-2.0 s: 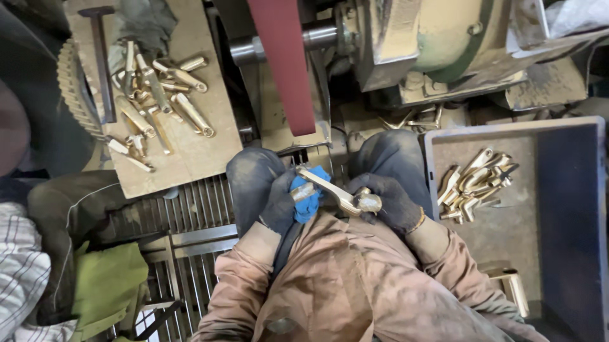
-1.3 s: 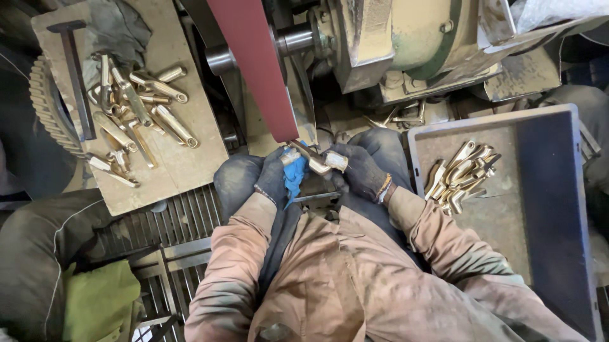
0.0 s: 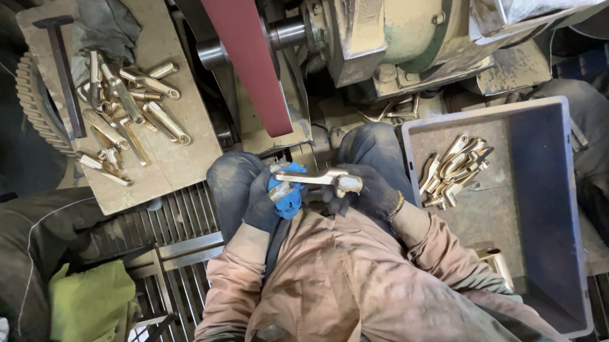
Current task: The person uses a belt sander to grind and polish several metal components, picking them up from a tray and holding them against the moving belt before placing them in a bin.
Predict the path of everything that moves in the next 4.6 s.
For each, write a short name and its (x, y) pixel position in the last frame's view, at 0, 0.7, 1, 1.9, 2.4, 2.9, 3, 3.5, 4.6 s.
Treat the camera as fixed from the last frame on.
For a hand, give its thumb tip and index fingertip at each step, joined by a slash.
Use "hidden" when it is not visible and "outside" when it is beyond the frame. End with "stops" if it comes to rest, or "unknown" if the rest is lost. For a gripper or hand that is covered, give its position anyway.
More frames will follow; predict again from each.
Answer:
brass lever handle: (312, 178) (309, 175) (305, 177) (311, 156) (311, 135) (308, 131) (307, 132) (306, 132) (293, 138)
blue cloth: (287, 194) (285, 190) (283, 189) (285, 185) (290, 164) (289, 164) (289, 163) (287, 164) (279, 170)
left hand: (283, 177)/(287, 171) (287, 180)/(291, 165) (287, 180)/(290, 163) (288, 170)/(292, 158) (291, 143)/(297, 139) (295, 140)/(295, 138) (289, 141)/(294, 142) (286, 143)/(290, 140) (273, 148)/(281, 145)
right hand: (343, 177)/(323, 179) (328, 210)/(325, 165) (328, 203)/(319, 167) (334, 161)/(329, 144) (332, 137)/(327, 126) (325, 126)/(320, 126) (326, 129)/(320, 125) (320, 125)/(315, 124) (313, 135)/(306, 122)

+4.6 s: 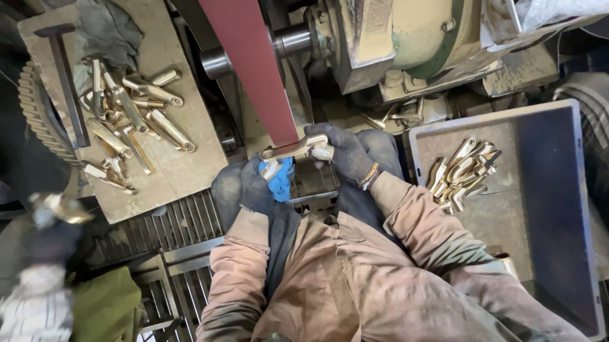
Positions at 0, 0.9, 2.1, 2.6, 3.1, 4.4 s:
brass lever handle: (294, 148) (293, 151) (273, 147) (273, 143) (288, 175) (283, 171)
blue cloth: (280, 181) (277, 182) (262, 168) (265, 166) (272, 202) (267, 199)
left hand: (274, 159)/(282, 155) (272, 161)/(278, 153) (253, 143)/(254, 134) (257, 137)/(257, 131) (273, 183)/(270, 164) (268, 183)/(265, 166)
right hand: (315, 146)/(307, 132) (312, 151)/(306, 139) (288, 161)/(280, 152) (287, 155)/(282, 155) (309, 180)/(301, 160) (303, 181)/(296, 162)

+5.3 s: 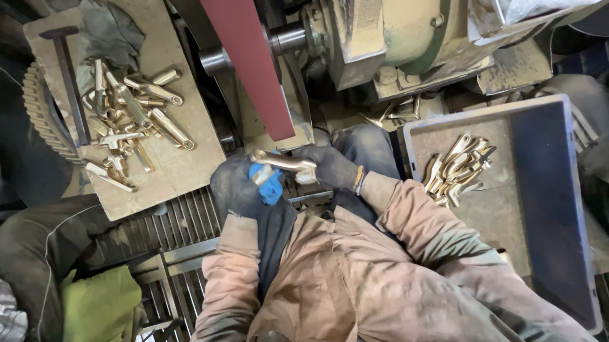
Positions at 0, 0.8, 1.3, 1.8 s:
brass lever handle: (285, 161) (443, 177) (455, 168) (463, 152)
blue cloth: (267, 184) (281, 190) (281, 192) (280, 188)
left hand: (268, 161)/(269, 152) (285, 181)/(289, 170) (286, 185)/(290, 173) (284, 179)/(287, 169)
right hand: (295, 175)/(285, 160) (455, 186)/(452, 169) (471, 189)/(473, 178) (418, 165)/(419, 154)

